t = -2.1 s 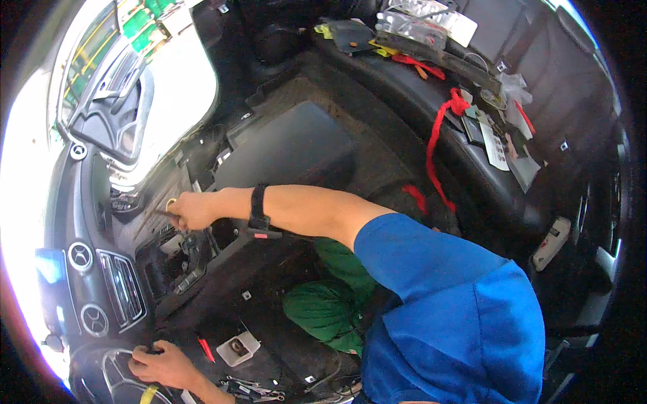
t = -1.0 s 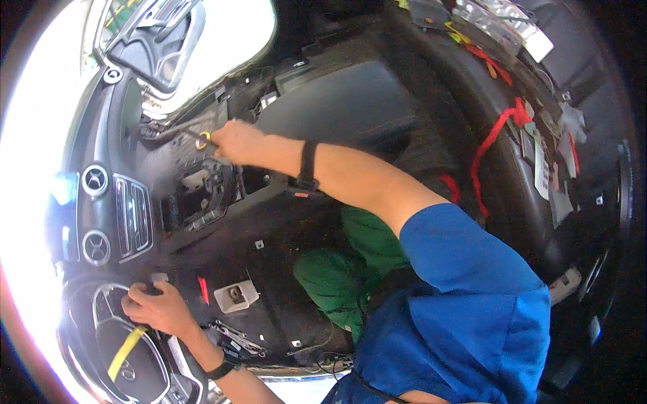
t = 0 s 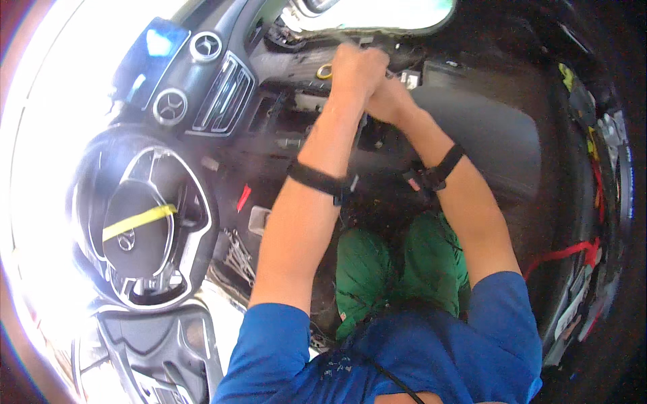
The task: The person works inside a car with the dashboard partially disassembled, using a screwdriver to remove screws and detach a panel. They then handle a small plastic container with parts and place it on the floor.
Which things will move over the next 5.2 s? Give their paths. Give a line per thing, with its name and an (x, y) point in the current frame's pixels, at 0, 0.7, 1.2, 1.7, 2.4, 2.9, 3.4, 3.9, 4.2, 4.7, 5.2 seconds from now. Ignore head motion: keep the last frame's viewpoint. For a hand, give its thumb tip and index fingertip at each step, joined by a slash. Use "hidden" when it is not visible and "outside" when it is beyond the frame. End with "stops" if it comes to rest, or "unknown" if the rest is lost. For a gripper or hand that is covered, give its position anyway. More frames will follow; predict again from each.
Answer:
metal T-handle socket wrench: (350, 43) (396, 74) (360, 70) (362, 90) (365, 91) (365, 103) (368, 105) (356, 103) (361, 106) (350, 98) (362, 90)
left hand: (380, 61)/(366, 67) (371, 135)/(364, 121) (376, 85)/(369, 76) (377, 109)/(370, 110) (378, 111)/(373, 110) (378, 111)/(372, 115) (378, 111)/(370, 112) (368, 109)/(366, 112) (370, 115)/(367, 118) (378, 119)/(375, 123) (386, 119)/(381, 117)
right hand: (358, 91)/(362, 90) (380, 65)/(386, 42) (348, 68)/(322, 52) (338, 68)/(345, 59) (339, 66)/(350, 55) (326, 72)/(347, 64) (317, 68)/(349, 63) (310, 76)/(331, 69) (314, 75)/(336, 72) (321, 88)/(341, 75) (346, 77)/(366, 67)

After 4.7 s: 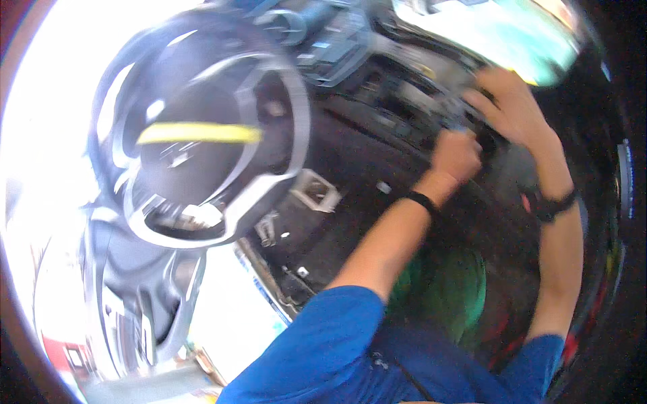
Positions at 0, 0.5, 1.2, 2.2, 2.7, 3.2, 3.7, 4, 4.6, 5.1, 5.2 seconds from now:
metal T-handle socket wrench: (469, 115) (479, 114) (484, 125) (478, 139) (395, 105) (364, 222) (321, 225) (293, 240) (299, 243) stops
left hand: (474, 145)/(470, 147) (481, 149)/(476, 144) (482, 147)/(477, 142) (476, 145)/(471, 143) (441, 137)/(446, 141) (386, 251)/(388, 251) (327, 244)/(331, 252) (303, 250)/(310, 256) (327, 238)/(321, 234) (332, 227)/(327, 229) (332, 227)/(327, 229)
right hand: (467, 95)/(482, 93) (482, 97)/(500, 97) (487, 86)/(503, 96) (479, 88)/(492, 94) (580, 196)/(592, 185) (584, 206)/(579, 214) (586, 203)/(578, 212) (587, 204)/(583, 212) (585, 216)/(587, 230) (588, 224)/(582, 239) (589, 224)/(584, 238)

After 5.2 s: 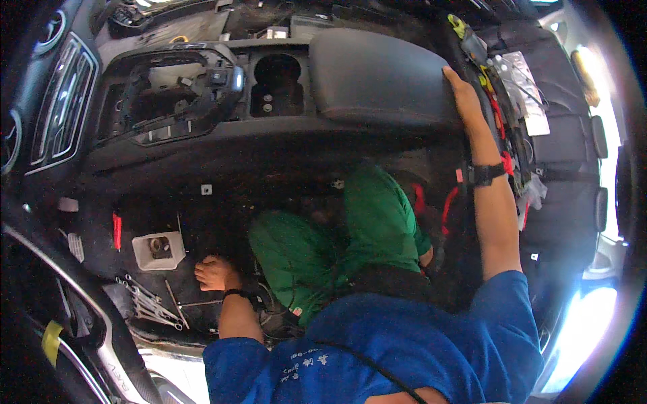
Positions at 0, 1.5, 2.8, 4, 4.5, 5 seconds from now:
small white plastic parts container: (159, 250) (159, 250) (159, 250) (159, 250) (159, 250) (161, 235)
black electrical tape roll: (157, 244) (157, 244) (157, 244) (157, 244) (157, 244) (158, 227)
left hand: (203, 261)/(201, 266) (191, 259)/(189, 266) (196, 267)/(193, 271) (206, 258)/(203, 263) (190, 258)/(191, 262) (173, 254)/(182, 254)
right hand: (448, 67)/(445, 81) (377, 157)/(377, 148) (369, 157)/(372, 154) (384, 150)/(381, 140) (378, 159)/(375, 149) (422, 176)/(417, 171)

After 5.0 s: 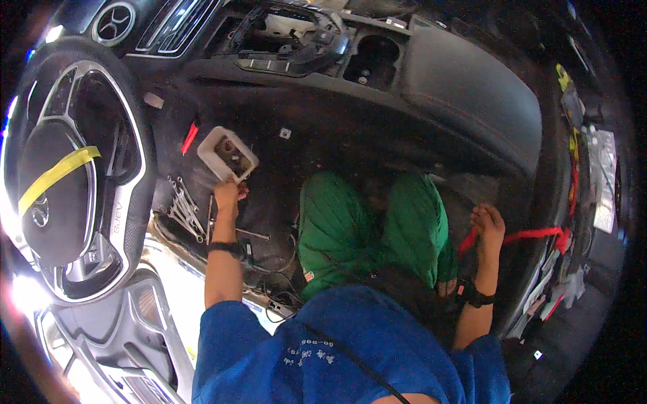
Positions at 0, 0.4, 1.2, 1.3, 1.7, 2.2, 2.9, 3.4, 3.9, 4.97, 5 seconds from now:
small white plastic parts container: (227, 156) (347, 209) (415, 251) (414, 250) (406, 252) (399, 255) (399, 247) (400, 242) stops
black electrical tape roll: (227, 147) (364, 189) (434, 247) (433, 246) (424, 247) (408, 250) (371, 260) (398, 258) (402, 262) (409, 252) (413, 252)
left hand: (230, 175)/(238, 179) (307, 215)/(303, 211) (348, 239)/(337, 230) (353, 250)/(345, 242) (369, 269)/(380, 261) (387, 263)/(396, 227) (352, 251)/(361, 238) (374, 262)/(383, 254) (394, 274)/(391, 262) (346, 241)/(353, 205) (346, 240)/(352, 205)
right hand: (482, 209)/(480, 203) (455, 227)/(449, 195) (460, 247)/(439, 217) (459, 246)/(438, 217) (444, 248)/(432, 217) (422, 254)/(420, 219) (432, 244)/(423, 215) (436, 242)/(424, 214) (428, 245)/(420, 215) (452, 236)/(434, 208) (453, 236)/(433, 208)

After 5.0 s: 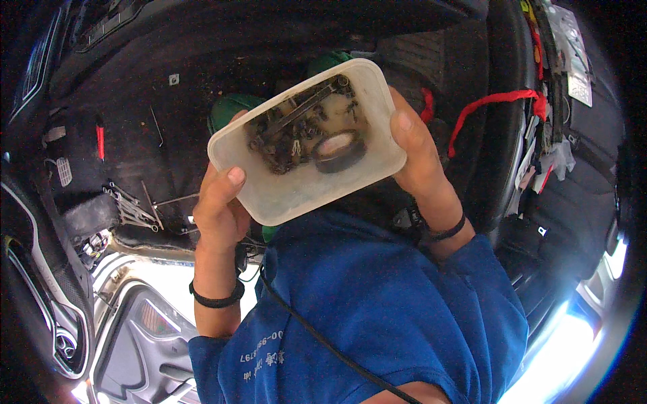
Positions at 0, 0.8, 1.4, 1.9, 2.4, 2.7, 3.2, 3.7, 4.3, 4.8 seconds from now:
small white plastic parts container: (306, 141) (302, 143) (320, 153) (309, 152) (312, 149) (314, 153) (310, 151) (321, 168) (241, 123) (148, 176)
left hand: (236, 170)/(249, 120) (247, 162)/(250, 124) (282, 163)/(268, 118) (270, 158)/(261, 117) (275, 159)/(262, 121) (277, 159)/(265, 122) (263, 166)/(258, 123) (281, 172)/(272, 130) (205, 147)/(216, 126) (153, 182)/(156, 175)
right hand: (395, 110)/(356, 83) (359, 140)/(347, 120) (325, 132)/(320, 119) (312, 126)/(308, 117) (319, 130)/(320, 122) (326, 135)/(321, 125) (309, 169)/(303, 162) (306, 179)/(299, 170) (395, 136)/(378, 130) (414, 99)/(404, 92)

